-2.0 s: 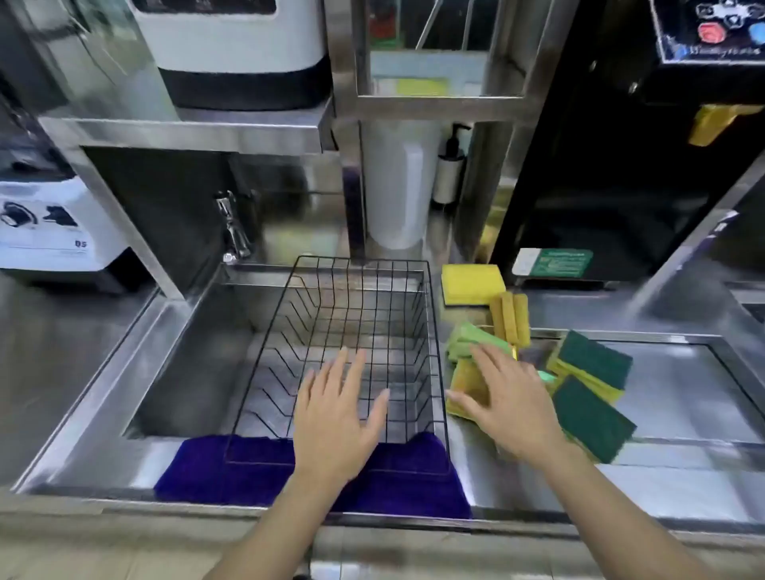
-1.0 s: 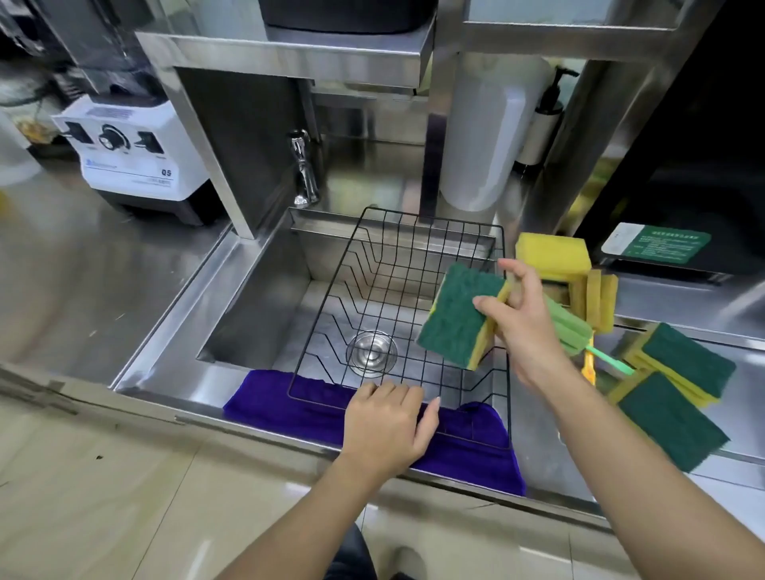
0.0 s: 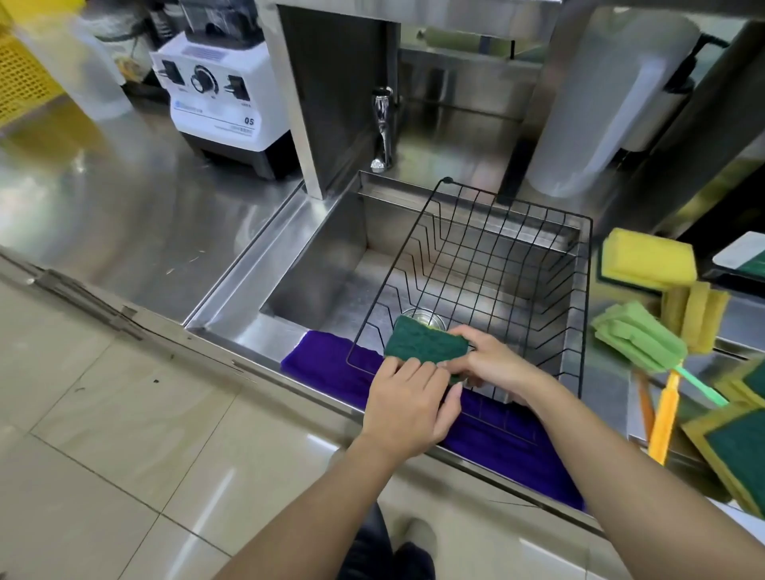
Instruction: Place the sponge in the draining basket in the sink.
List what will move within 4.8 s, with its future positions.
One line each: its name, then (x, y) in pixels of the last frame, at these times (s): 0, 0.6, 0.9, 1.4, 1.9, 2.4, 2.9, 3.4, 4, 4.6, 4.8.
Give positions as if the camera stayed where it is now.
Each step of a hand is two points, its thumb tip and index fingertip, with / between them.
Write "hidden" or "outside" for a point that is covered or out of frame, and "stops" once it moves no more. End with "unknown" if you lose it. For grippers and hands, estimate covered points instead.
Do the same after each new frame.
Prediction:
green and yellow sponge: (732, 454) (732, 454) (732, 454) (704, 422) (602, 307) (458, 284) (428, 302) (432, 305) (440, 306) stops
green and yellow sponge: (747, 380) (747, 380) (747, 380) (747, 380) (747, 380) (747, 380) (747, 380) (747, 380) (747, 380) (737, 401) (755, 396)
left hand: (454, 371)/(436, 373) (556, 422)/(512, 400) (592, 451)/(546, 428) (579, 449)/(538, 429) (476, 395)/(448, 389) (451, 386)/(434, 384) (451, 386)/(434, 388) (458, 389)/(441, 383) (572, 447)/(536, 431) (569, 442)/(537, 431) (568, 440)/(538, 431)
right hand: (439, 366)/(435, 341) (506, 324)/(511, 303) (691, 341)/(699, 328) (712, 458)/outside (589, 326)/(654, 269) (449, 304)/(455, 250) (419, 318)/(431, 290) (435, 337)/(441, 293) (719, 361)/(744, 327) outside outside

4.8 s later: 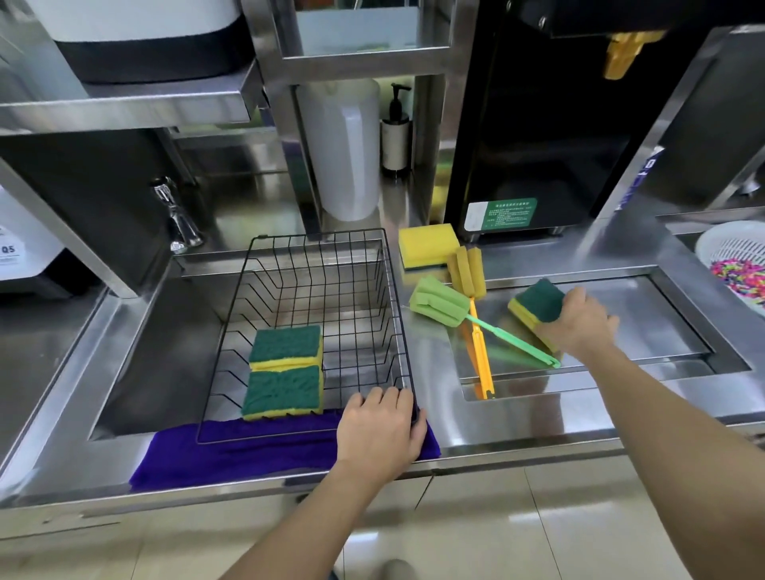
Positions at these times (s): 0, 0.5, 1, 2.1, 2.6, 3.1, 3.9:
green and yellow sponge: (538, 309) (434, 240) (316, 281) (290, 312) stops
left hand: (418, 407)/(397, 412) (337, 409)/(314, 415) (305, 409)/(280, 422) (306, 409)/(283, 418) (411, 420)/(386, 409) (406, 419)/(383, 413) (403, 419)/(383, 414)
right hand: (539, 324)/(568, 307) (416, 264)/(447, 235) (307, 307)/(316, 266) (291, 333)/(296, 306) (385, 261)/(394, 240) (429, 268)/(419, 216) (427, 248)/(417, 233)

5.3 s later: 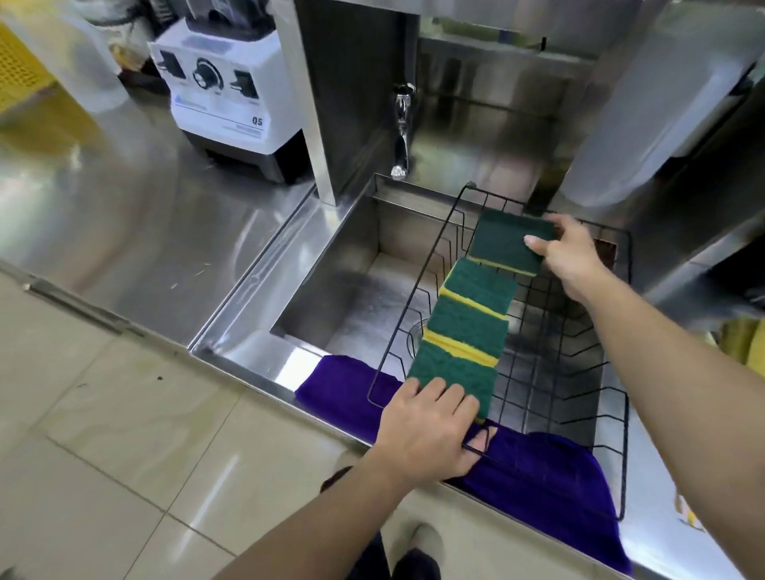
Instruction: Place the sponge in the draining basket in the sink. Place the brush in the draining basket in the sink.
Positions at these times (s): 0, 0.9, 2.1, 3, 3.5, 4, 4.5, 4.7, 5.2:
yellow sponge with dark green pad: (510, 242) (493, 251) stops
green sponge brush: hidden hidden (745, 443) (569, 325) (531, 326) (540, 335) (546, 339) stops
left hand: (486, 416)/(458, 409) (485, 414)/(453, 413) (586, 508)/(543, 457) (549, 476)/(506, 439) (542, 469)/(502, 443) (542, 473)/(505, 442) (595, 505)/(556, 457) (593, 503)/(552, 461) (566, 483)/(524, 445)
right hand: (527, 241)/(540, 223) (526, 251)/(530, 253) (708, 435)/(735, 455) (548, 334)/(547, 310) (504, 350)/(514, 349) (549, 313)/(555, 316) (710, 394)/(764, 393) (695, 418)/(714, 416) (699, 347)/(698, 359)

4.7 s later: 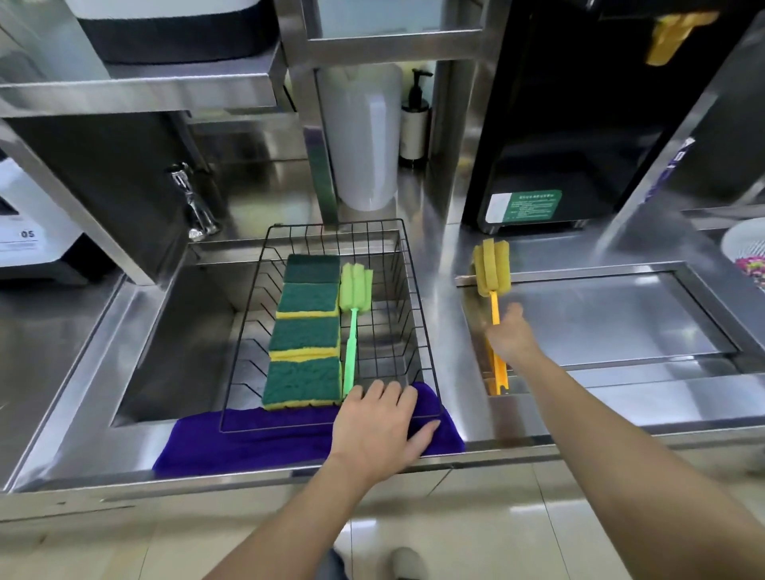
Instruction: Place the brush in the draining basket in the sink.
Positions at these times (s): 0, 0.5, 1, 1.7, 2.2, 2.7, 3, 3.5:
green sponge brush: (354, 316) (354, 316) (354, 316) (354, 316) (365, 310) (371, 316) (361, 324) (361, 326)
yellow sponge brush with orange handle: (495, 304) (461, 257) (378, 305) (383, 302) (386, 309) (389, 311) (391, 316) (389, 318)
left hand: (432, 416)/(400, 403) (408, 411)/(376, 402) (401, 413)/(372, 408) (400, 370)/(384, 368) (375, 294)/(336, 248) (386, 309)/(350, 253) (371, 308)/(355, 267) (370, 312)/(360, 262)
right hand: (486, 324)/(500, 318) (452, 274)/(453, 282) (379, 319)/(380, 332) (390, 304)/(393, 306) (371, 299)/(385, 238) (373, 307)/(381, 252) (376, 305)/(379, 254) (371, 308)/(371, 259)

